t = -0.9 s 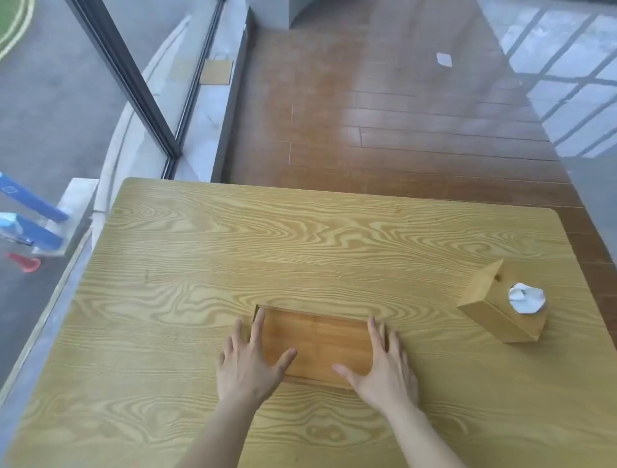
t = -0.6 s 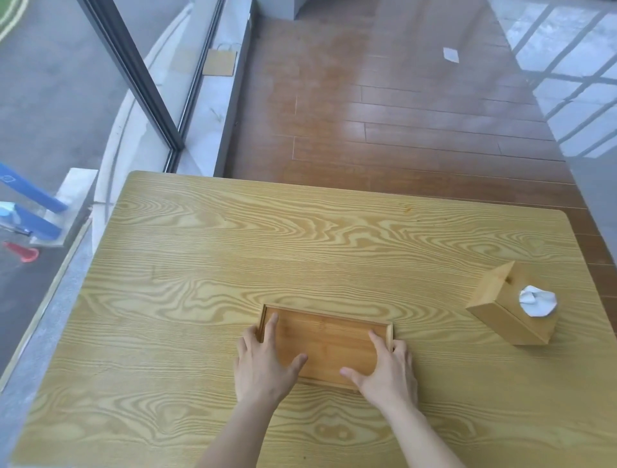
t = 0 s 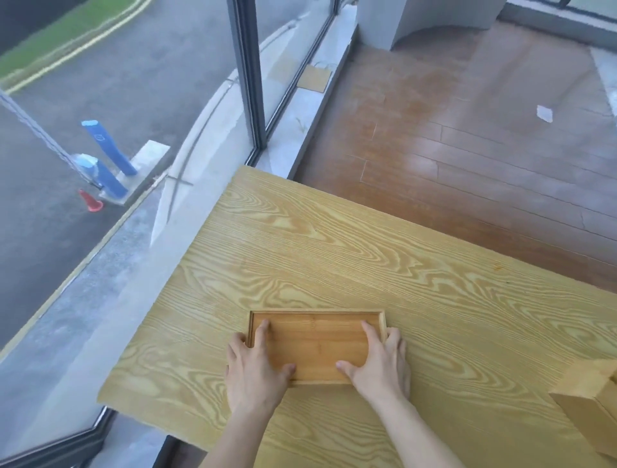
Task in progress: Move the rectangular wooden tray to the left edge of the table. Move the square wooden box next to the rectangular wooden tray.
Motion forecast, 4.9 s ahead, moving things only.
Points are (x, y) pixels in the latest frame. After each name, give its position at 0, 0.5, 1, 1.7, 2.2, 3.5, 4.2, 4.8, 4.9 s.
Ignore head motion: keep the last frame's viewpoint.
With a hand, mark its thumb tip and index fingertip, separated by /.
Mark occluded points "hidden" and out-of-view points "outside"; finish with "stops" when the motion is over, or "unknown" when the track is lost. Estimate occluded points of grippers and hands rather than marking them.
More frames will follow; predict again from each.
rectangular wooden tray: (317, 346) (215, 301) (187, 295) (195, 284) (195, 283) (208, 274) stops
square wooden tissue box: (593, 403) (593, 403) (593, 403) (593, 403) (593, 403) (593, 403) (593, 403) (572, 397) (569, 397)
left hand: (295, 362)/(262, 318) (202, 335)/(163, 320) (191, 335)/(149, 324) (211, 323)/(146, 279) (210, 324)/(149, 276) (385, 303)/(354, 238) outside/(602, 330) outside/(559, 358) (615, 430)/(560, 366)
right hand: (335, 357)/(365, 316) (230, 272)/(248, 249) (187, 257)/(200, 239) (206, 314)/(205, 263) (208, 312)/(204, 262) (411, 305)/(449, 272) outside outside outside

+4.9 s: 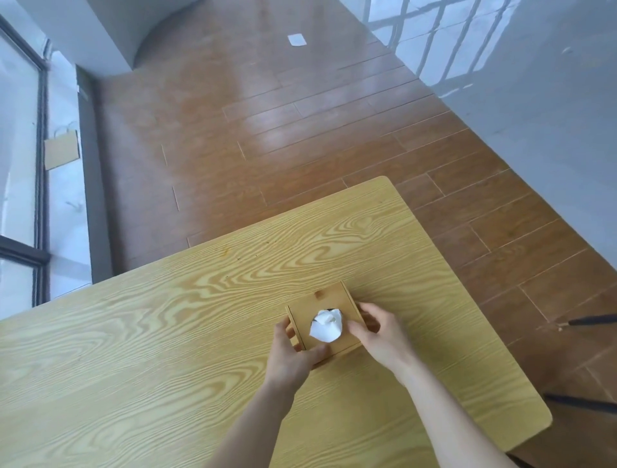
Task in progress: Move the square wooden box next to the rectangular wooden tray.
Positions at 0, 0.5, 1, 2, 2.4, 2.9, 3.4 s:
square wooden tissue box: (325, 325) (271, 312) (158, 326) outside outside outside outside
left hand: (329, 349)/(289, 315) (265, 351)/(240, 320) (122, 369)/(109, 334) outside outside outside outside
right hand: (345, 325)/(347, 308) (292, 320)/(295, 305) (165, 341)/(182, 309) outside outside outside outside

